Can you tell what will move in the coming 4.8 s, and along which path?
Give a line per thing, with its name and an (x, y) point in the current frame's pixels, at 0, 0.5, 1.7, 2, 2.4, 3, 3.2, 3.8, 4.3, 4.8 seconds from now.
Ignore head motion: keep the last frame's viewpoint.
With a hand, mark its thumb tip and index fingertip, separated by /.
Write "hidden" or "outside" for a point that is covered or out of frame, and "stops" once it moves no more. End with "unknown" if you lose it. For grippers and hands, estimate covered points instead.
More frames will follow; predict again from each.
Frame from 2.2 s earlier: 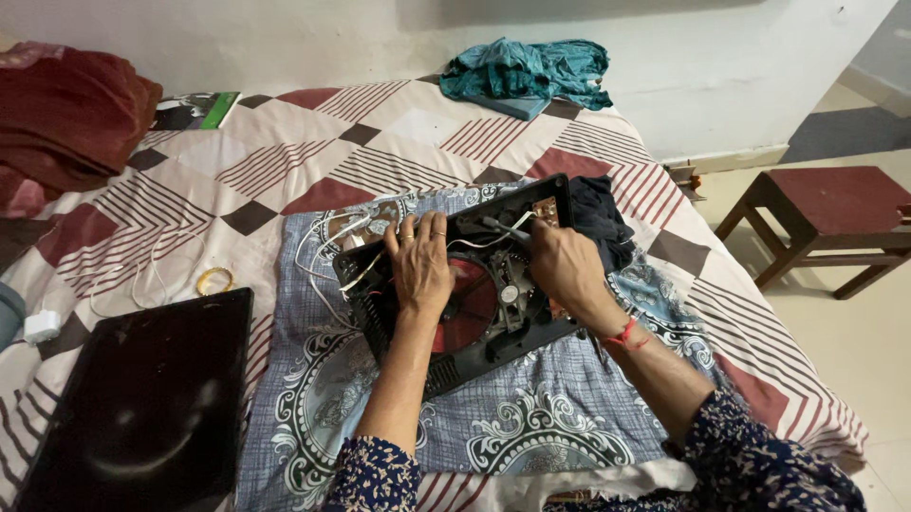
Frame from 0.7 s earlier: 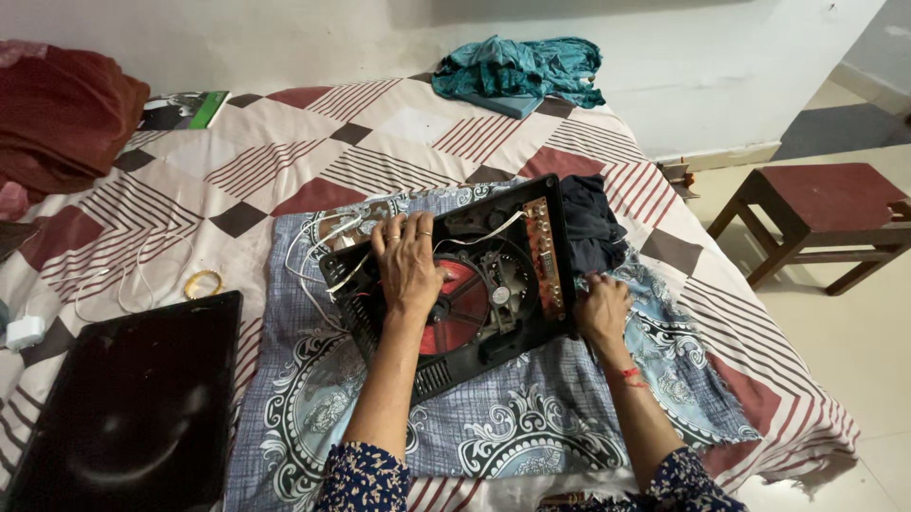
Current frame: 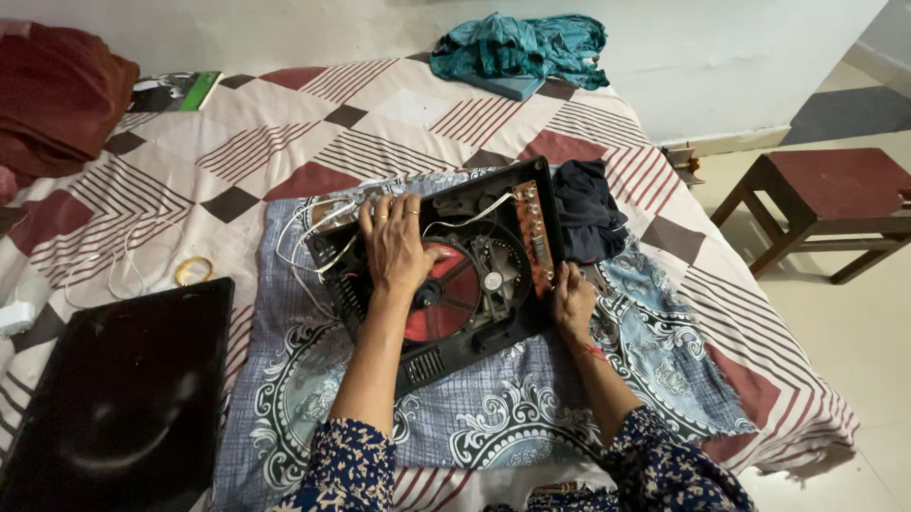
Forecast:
left hand: (441, 250)/(416, 194) (442, 237)/(428, 209) (453, 234)/(435, 223) (443, 214)/(433, 218) (431, 193)/(420, 194) (439, 204)/(435, 195) (430, 216)/(421, 201) (412, 211)/(418, 207) (429, 267)/(427, 241) (425, 271)/(424, 243)

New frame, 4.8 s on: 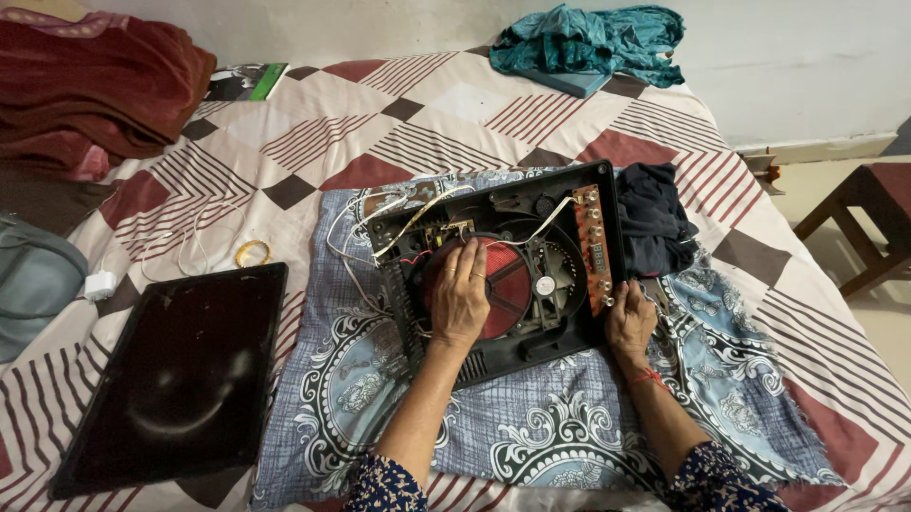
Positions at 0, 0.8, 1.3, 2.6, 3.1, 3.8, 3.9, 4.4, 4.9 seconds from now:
left hand: (478, 274)/(479, 244) (468, 224)/(467, 226) (472, 224)/(477, 214) (497, 220)/(505, 213) (539, 247)/(514, 209) (403, 237)/(346, 238) (405, 268)/(356, 279) (405, 287)/(410, 314) (408, 290)/(408, 305)
right hand: (623, 282)/(621, 294) (623, 282)/(622, 295) (621, 282)/(621, 294) (621, 279)/(621, 292) (620, 280)/(622, 292) (624, 281)/(622, 292) (622, 280)/(620, 291) (628, 276)/(625, 282) (459, 229)/(453, 211)

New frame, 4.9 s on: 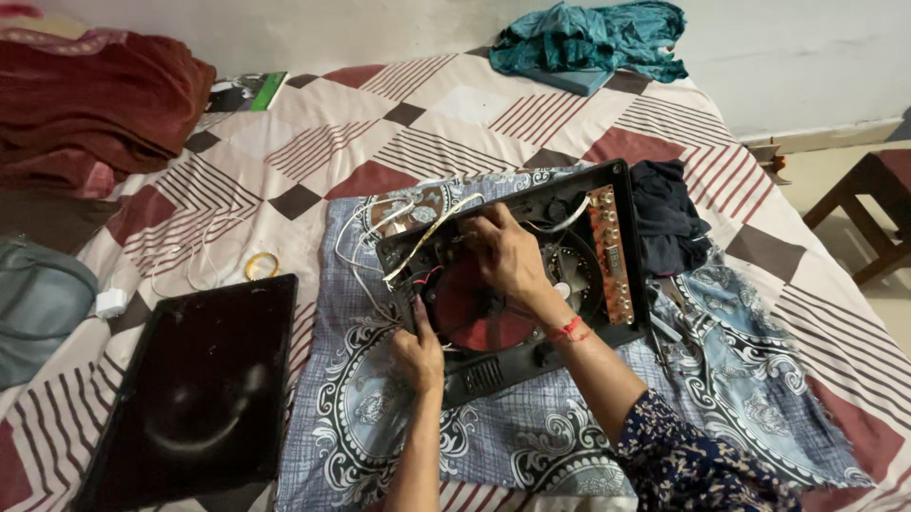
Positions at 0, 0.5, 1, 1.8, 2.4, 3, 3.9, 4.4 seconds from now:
left hand: (420, 301)/(419, 315) (419, 301)/(426, 339) stops
right hand: (469, 239)/(462, 221) (472, 243)/(474, 237) (471, 256)/(467, 244) (491, 297)/(486, 262) (503, 298)/(505, 264) (521, 282)/(520, 252) (444, 315)/(506, 241) (434, 320)/(503, 246)

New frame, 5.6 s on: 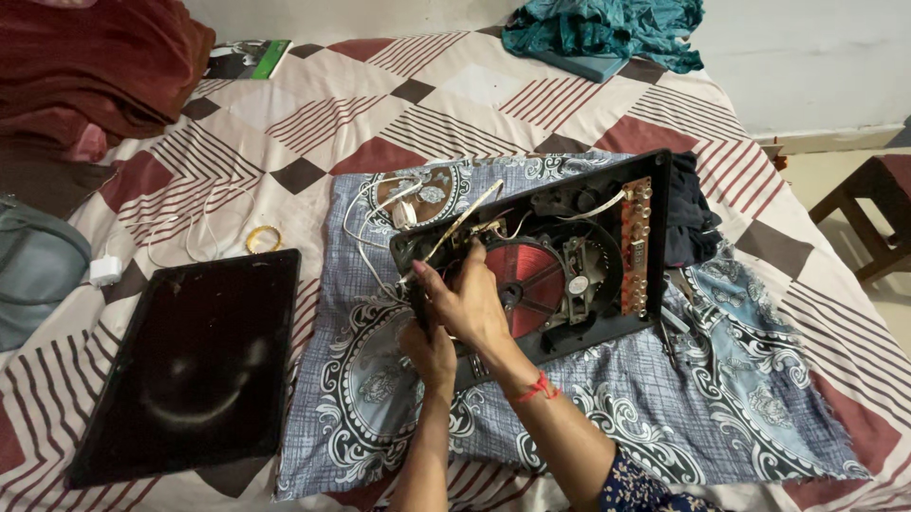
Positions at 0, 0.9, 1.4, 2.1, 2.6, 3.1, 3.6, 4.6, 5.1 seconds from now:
open black induction cooktop base with red coil: (530, 272) (529, 271) (531, 272) (528, 269) (534, 270) (548, 266) (559, 269) (518, 264) (509, 257)
left hand: (436, 307)/(438, 319) (428, 303)/(433, 313) (429, 302)/(436, 315) (429, 301)/(436, 322) (432, 297)/(437, 321) (482, 295)/(458, 312) (493, 297)/(466, 307) (425, 280)/(441, 282) (435, 320)/(425, 328)
right hand: (420, 269)/(473, 247) (457, 288)/(484, 238) (494, 256)/(513, 243) (496, 255)/(495, 232) (579, 258)/(602, 225) (593, 293)/(621, 263) (596, 291)/(623, 264) (593, 291)/(610, 259) (608, 284)/(631, 261)

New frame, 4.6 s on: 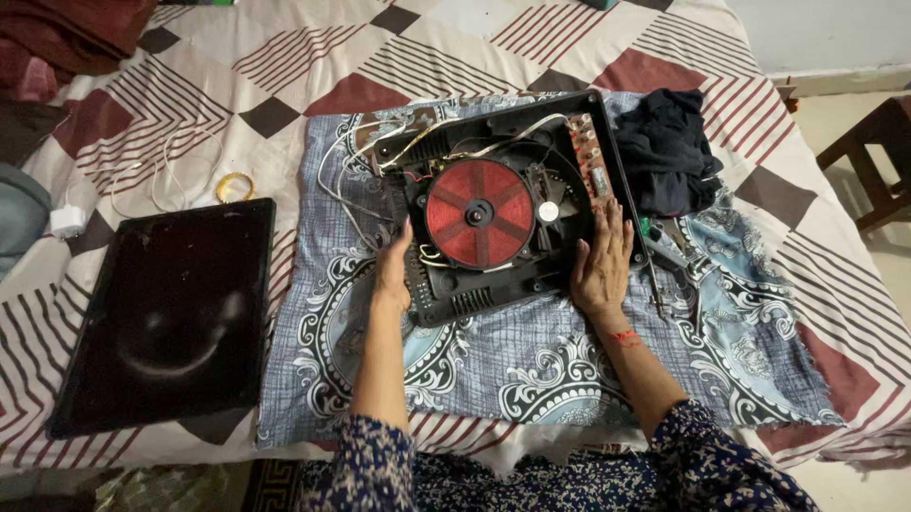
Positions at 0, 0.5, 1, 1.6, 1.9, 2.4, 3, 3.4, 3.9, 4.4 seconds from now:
left hand: (406, 225)/(424, 228) (417, 268)/(406, 276) (419, 273)/(406, 278) stops
right hand: (581, 238)/(602, 204) (598, 232)/(624, 206) (592, 231)/(616, 210) (593, 230)/(608, 214) (590, 232)/(610, 210) (539, 252)/(546, 233) (540, 254)/(566, 220) (535, 255)/(576, 215) (538, 253)/(581, 210) (538, 254)/(577, 218)

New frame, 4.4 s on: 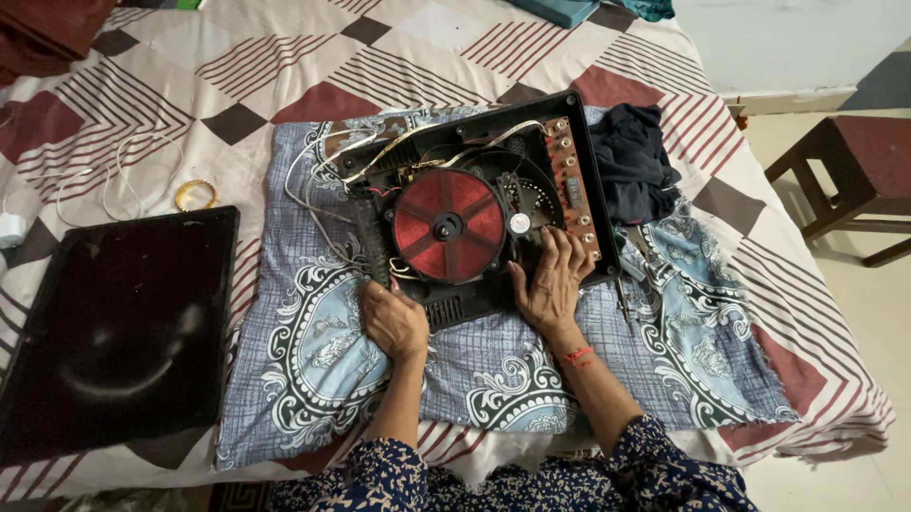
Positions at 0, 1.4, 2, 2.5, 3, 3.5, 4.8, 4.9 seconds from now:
open black induction cooktop base with red coil: (473, 213) (471, 208) (471, 207) (472, 211) (475, 212) (477, 220) (490, 237) (493, 242)
small black plastic piece: hidden (539, 313) (556, 291) (646, 243) hidden hidden hidden hidden
left hand: (396, 288)/(379, 291) (396, 282)/(380, 290) (394, 283)/(377, 288) (397, 285)/(379, 290) (397, 283)/(382, 287) (401, 280)/(386, 285) (396, 221)/(393, 232) (410, 223)/(402, 230)
right hand: (510, 264)/(546, 228) (533, 320)/(542, 309) (565, 295)/(560, 279) (649, 243)/(649, 235) (553, 257)/(574, 220) (556, 265)/(575, 227) (582, 265)/(607, 242) (585, 270)/(609, 247)

